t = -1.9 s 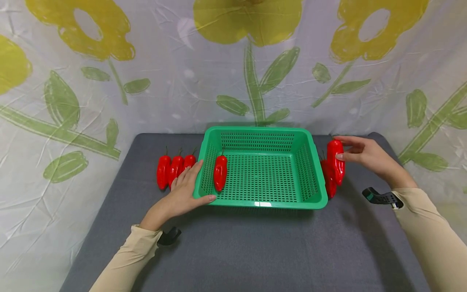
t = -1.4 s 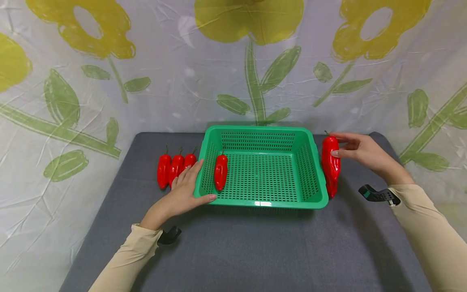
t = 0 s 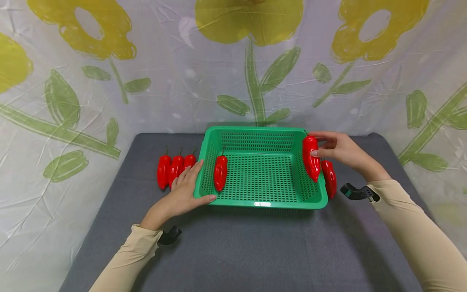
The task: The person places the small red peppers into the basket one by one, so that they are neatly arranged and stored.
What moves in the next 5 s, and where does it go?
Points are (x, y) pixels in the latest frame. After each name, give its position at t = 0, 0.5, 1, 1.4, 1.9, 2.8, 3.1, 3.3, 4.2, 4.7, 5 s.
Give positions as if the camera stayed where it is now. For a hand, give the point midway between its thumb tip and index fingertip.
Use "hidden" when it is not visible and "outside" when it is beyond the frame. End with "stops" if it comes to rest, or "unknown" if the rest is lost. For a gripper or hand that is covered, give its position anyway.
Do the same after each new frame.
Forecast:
small red pepper: (311, 158) (304, 159) (297, 161) (292, 161) (286, 161) (275, 161) (271, 161) (268, 161) (261, 162) (258, 163) (256, 165)
right hand: (305, 144) (297, 145) (290, 146) (286, 147) (280, 148) (269, 147) (265, 148) (262, 148) (255, 149) (252, 151) (250, 152)

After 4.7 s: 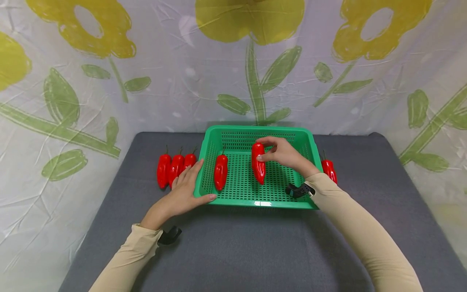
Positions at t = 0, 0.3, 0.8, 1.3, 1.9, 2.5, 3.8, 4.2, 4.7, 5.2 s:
small red pepper: (258, 163) (257, 165) (254, 165) (250, 167) (244, 167) (238, 168) (235, 174) stops
right hand: (252, 150) (250, 151) (248, 153) (244, 153) (237, 155) (231, 156) (229, 161) stops

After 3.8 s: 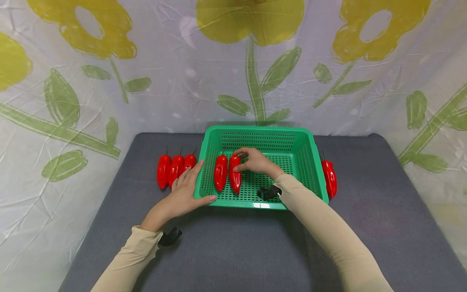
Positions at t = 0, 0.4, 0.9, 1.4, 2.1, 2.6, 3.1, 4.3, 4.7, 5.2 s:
right hand: (229, 162) (229, 162) (228, 162) (228, 162) (228, 162) (228, 161) (228, 162) (229, 161) (231, 157) (234, 149)

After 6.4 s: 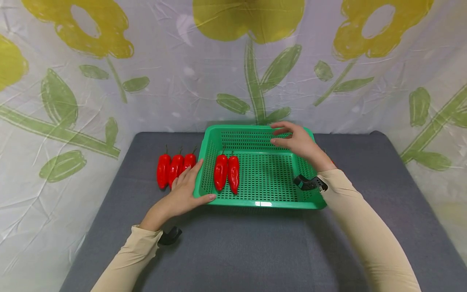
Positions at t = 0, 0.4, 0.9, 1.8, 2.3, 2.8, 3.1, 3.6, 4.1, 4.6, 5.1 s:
right hand: (267, 134) (282, 134) (296, 133) (320, 136) (329, 142) (330, 152) (329, 156) (323, 162) stops

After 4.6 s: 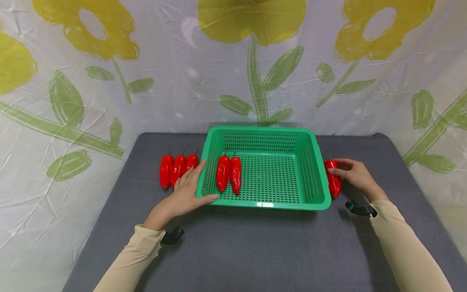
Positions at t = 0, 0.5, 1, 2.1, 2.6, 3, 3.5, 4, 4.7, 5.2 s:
small red pepper: (333, 178) (333, 178) (336, 174) (333, 156) (320, 153) (311, 152) (299, 154) (288, 156) (273, 160) (263, 164)
right hand: (325, 165) (324, 163) (328, 159) (324, 139) (312, 137) (302, 136) (292, 138) (280, 141) (266, 145) (256, 150)

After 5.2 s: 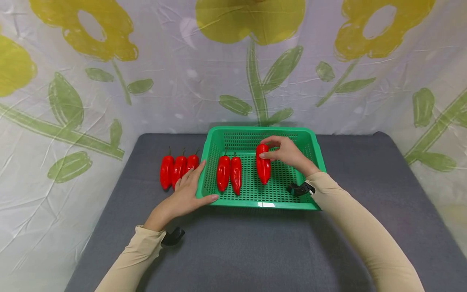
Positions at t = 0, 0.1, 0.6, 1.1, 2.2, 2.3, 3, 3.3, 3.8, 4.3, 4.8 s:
small red pepper: (263, 164) (261, 165) (256, 171) (253, 173) (250, 175) stops
right hand: (256, 149) (254, 151) (248, 157) (245, 159) (242, 162) stops

